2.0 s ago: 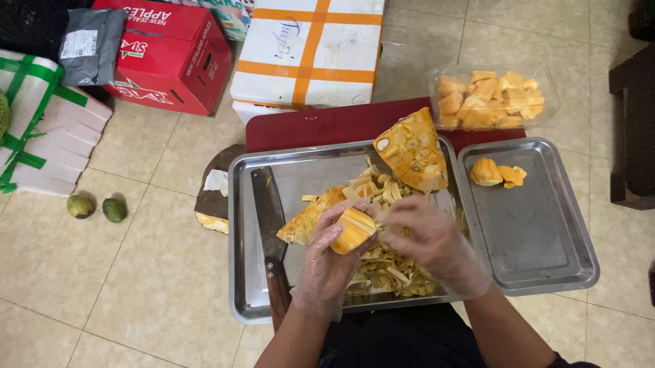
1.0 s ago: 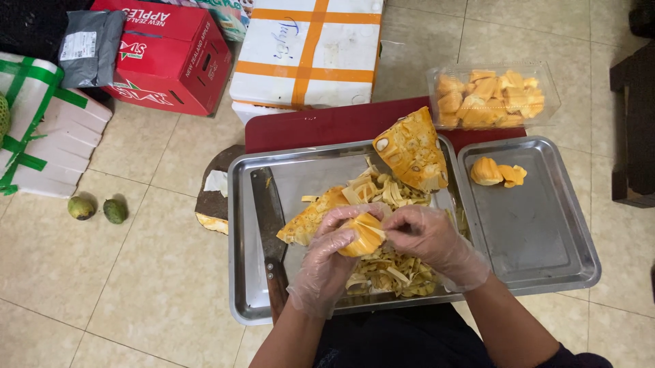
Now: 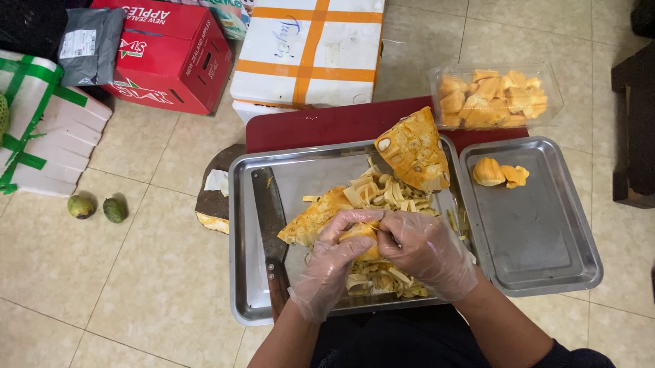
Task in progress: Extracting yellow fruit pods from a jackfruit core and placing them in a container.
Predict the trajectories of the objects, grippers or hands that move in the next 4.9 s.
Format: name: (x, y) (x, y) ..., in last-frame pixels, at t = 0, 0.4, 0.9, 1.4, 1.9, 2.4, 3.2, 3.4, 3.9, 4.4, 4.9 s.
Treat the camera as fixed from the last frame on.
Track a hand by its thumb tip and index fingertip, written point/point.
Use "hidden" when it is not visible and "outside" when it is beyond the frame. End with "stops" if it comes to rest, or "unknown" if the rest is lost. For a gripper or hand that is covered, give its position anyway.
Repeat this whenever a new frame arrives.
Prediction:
large yellow jackfruit pod: (361, 240) (363, 233) (355, 232) (365, 223) (368, 231) (366, 243) (351, 249) (352, 249) (374, 253) (457, 192) (513, 161)
left hand: (372, 239)/(377, 217) (358, 236)/(362, 214) (367, 238)/(367, 218) (354, 228)/(351, 208) (356, 220)/(363, 217) (352, 220)/(372, 220) (348, 233)/(360, 218) (368, 265)/(344, 183) (408, 272)/(380, 202) (379, 259)/(311, 197) (332, 235)/(302, 200)
right hand: (389, 226)/(389, 234) (396, 217)/(395, 223) (390, 222)/(402, 165) (382, 228)/(377, 195) (385, 230)/(377, 200) (380, 242)/(372, 207) (394, 238)/(385, 201) (398, 228)/(394, 198) (391, 232)/(364, 242) (458, 205)/(466, 178) (517, 152)/(524, 147)

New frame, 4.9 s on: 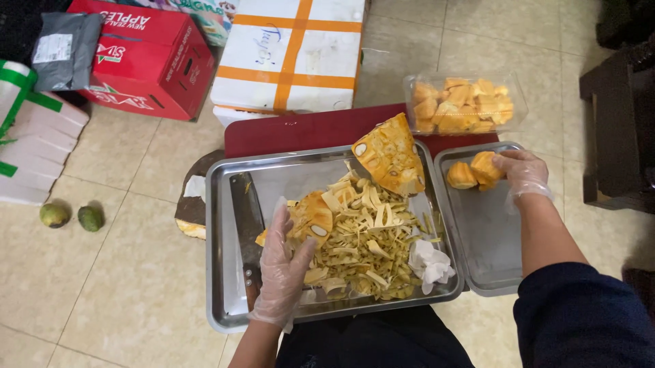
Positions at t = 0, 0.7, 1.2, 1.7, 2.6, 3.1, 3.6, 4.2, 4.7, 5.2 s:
jackfruit pod with pale fibers: (342, 194) (342, 194) (334, 199) (333, 198) (362, 218) (347, 234) (343, 227) (346, 234) (344, 239) (343, 244)
left hand: (311, 241)/(281, 206) (291, 246)/(264, 220) (285, 258)/(261, 232) (290, 260)/(272, 230) (347, 215)/(356, 212) (341, 235)/(337, 232) (361, 239)/(343, 220) (370, 252)/(341, 199) (364, 260)/(319, 198) (338, 260)/(324, 201)
right hand: (492, 158)/(498, 153) (436, 152)/(432, 145) (346, 211)/(345, 211) (338, 186)/(343, 183) (376, 237)/(364, 171) (383, 226)/(383, 198) (352, 228)/(358, 222) (366, 239)/(361, 227) (370, 248)/(369, 236) (395, 231)/(387, 229)

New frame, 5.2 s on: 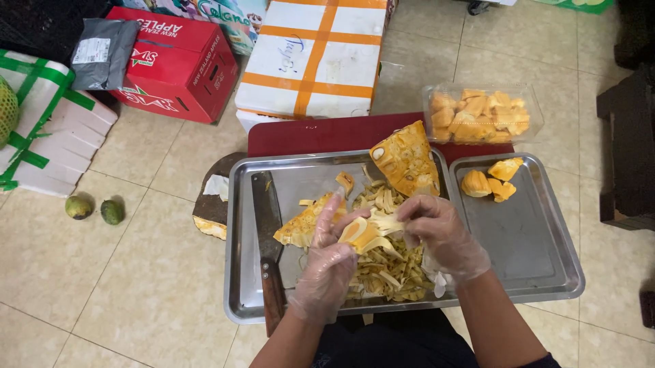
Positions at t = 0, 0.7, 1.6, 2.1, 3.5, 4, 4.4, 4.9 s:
left hand: (355, 246)/(341, 195) (333, 238)/(340, 199) (331, 224)/(345, 220) (351, 234)/(347, 218) (354, 234)/(349, 214) (347, 230)/(345, 212) (353, 227)/(344, 201) (363, 232)/(346, 200)
right hand: (408, 227)/(400, 224) (387, 222)/(384, 211) (365, 235)/(367, 235) (379, 223)/(377, 225) (373, 233)/(369, 221) (376, 228)/(374, 228) (383, 223)/(371, 219) (374, 229)/(372, 221)

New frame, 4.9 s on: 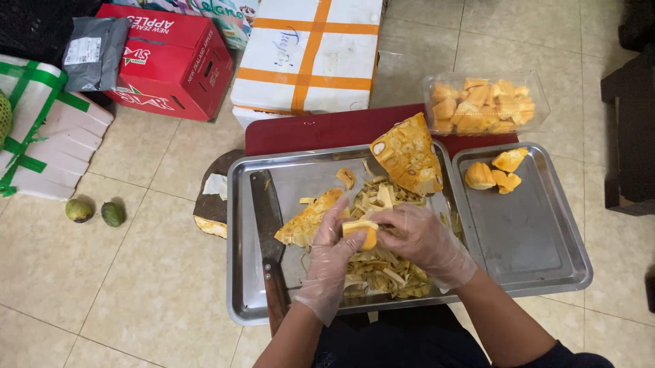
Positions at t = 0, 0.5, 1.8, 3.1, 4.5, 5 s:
jackfruit pod with pale fibers: (360, 234) (365, 244) (372, 250) (373, 256) (356, 232) (361, 230)
left hand: (363, 232)/(346, 198) (370, 245)/(352, 192) (372, 258)/(352, 198) (371, 256)/(357, 198) (350, 229)/(357, 212) (372, 246)/(365, 218)
right hand: (375, 228)/(372, 219) (386, 237)/(377, 235) (387, 215)/(381, 213) (382, 246)/(376, 240) (404, 222)/(393, 211) (371, 232)/(371, 229)

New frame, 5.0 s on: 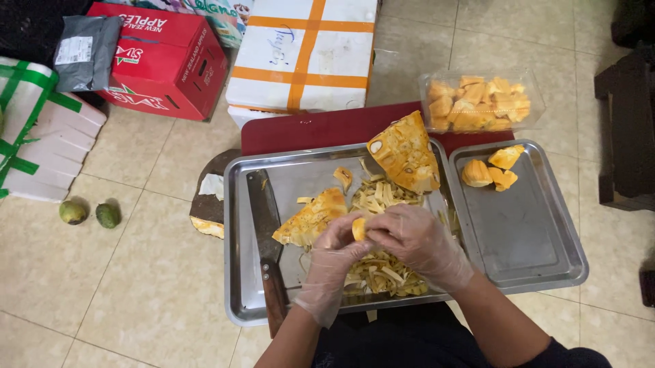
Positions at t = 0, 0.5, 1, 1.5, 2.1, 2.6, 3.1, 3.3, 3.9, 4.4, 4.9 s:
jackfruit pod with pale fibers: (360, 229) (360, 228) (361, 229) (360, 233) (364, 234) (363, 234) (367, 237) (365, 235) (368, 235) (366, 236) (347, 229)
left hand: (372, 244)/(364, 217) (369, 243)/(365, 216) (369, 244)/(363, 218) (362, 239)/(359, 218) (367, 242)/(364, 221) (371, 247)/(369, 224) (372, 248)/(369, 226) (374, 248)/(369, 226) (373, 247)/(375, 226) (375, 246)/(372, 223) (345, 243)/(347, 219)
right hand: (371, 230)/(370, 228) (373, 230)/(372, 228) (380, 230)/(372, 228) (374, 233)/(373, 223) (381, 231)/(376, 227) (376, 231)/(367, 219) (383, 229)/(370, 224) (376, 233)/(365, 223) (384, 231)/(373, 223) (381, 227)/(377, 226) (401, 209)/(400, 204)

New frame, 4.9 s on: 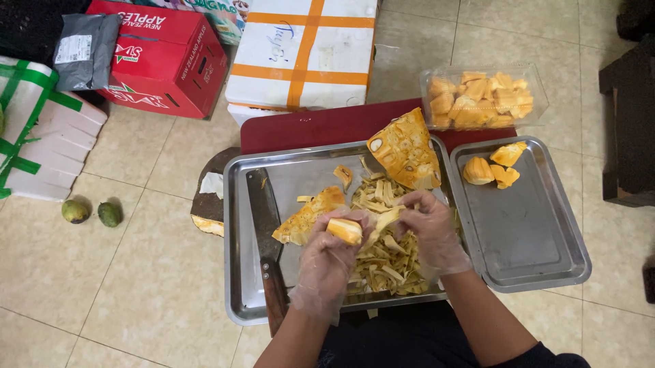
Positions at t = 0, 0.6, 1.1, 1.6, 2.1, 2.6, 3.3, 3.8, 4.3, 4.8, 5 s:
jackfruit pod with pale fibers: (345, 231) (356, 230) (358, 234) (356, 234) (335, 223) (376, 225) (508, 197) (515, 200) (524, 204) stops
small orange jackfruit scrap: (343, 175) (343, 175) (343, 175) (343, 175) (343, 175) (343, 175) (343, 175) (358, 176) (374, 177) (353, 207) (340, 213)
left hand: (344, 245)/(345, 221) (369, 238)/(367, 215) (362, 246)/(371, 220) (368, 240)/(367, 220) (324, 222)/(330, 207) (372, 227)/(382, 214) (299, 193)/(297, 181) (342, 175)/(335, 163) (374, 192)/(376, 150) (360, 223)/(351, 200) (356, 228)/(345, 201)
right hand: (400, 210)/(399, 205) (367, 228)/(369, 225) (379, 227)/(375, 231) (379, 223)/(379, 227) (387, 221)/(405, 231) (380, 233)/(374, 232) (512, 190)/(525, 181) (474, 185)/(477, 181) (389, 172)/(390, 157) (373, 199)/(366, 191) (348, 219)/(350, 210)

